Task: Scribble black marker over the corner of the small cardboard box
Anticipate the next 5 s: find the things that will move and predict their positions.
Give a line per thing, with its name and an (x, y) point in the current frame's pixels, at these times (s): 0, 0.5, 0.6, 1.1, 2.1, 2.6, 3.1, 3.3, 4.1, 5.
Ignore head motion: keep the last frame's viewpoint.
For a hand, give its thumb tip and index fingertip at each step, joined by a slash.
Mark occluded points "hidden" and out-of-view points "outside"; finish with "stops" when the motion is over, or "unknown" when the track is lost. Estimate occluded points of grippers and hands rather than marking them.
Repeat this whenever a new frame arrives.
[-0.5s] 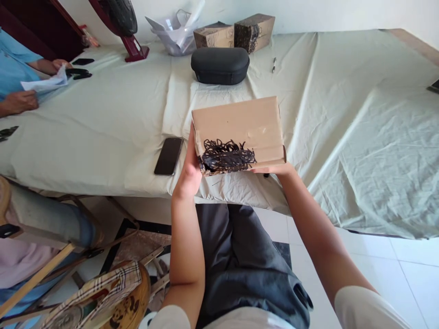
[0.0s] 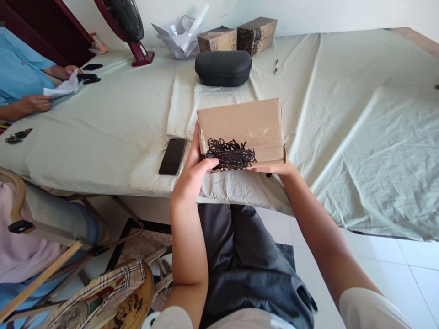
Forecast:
small cardboard box with black scribbles: (241, 136) (244, 127) (243, 127) (237, 126) hidden hidden (245, 133) (247, 134) (233, 133) (235, 134)
black marker pen: (269, 175) (269, 175) (269, 175) (279, 136) (322, 114) hidden hidden hidden hidden hidden
left hand: (216, 160)/(205, 116) (238, 157)/(221, 123) (237, 157)/(221, 129) (235, 156)/(219, 134) unknown

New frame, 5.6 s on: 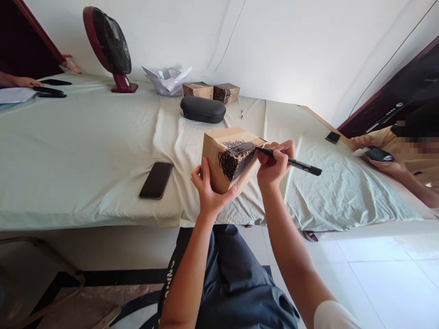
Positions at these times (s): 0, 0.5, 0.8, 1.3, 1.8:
small cardboard box with black scribbles: (232, 158) (241, 167) (239, 164) (231, 162) (209, 159)
black marker pen: (289, 161) (292, 177) (274, 195) (272, 198) (267, 169)
left hand: (235, 186)/(205, 158) (244, 187)/(212, 163) (244, 185)/(211, 164) (242, 181)/(209, 164) (212, 182)/(184, 159)
right hand: (273, 152)/(276, 157) (273, 162)/(273, 170) (250, 178)/(252, 184) (252, 177)/(254, 184) (264, 172)/(263, 161)

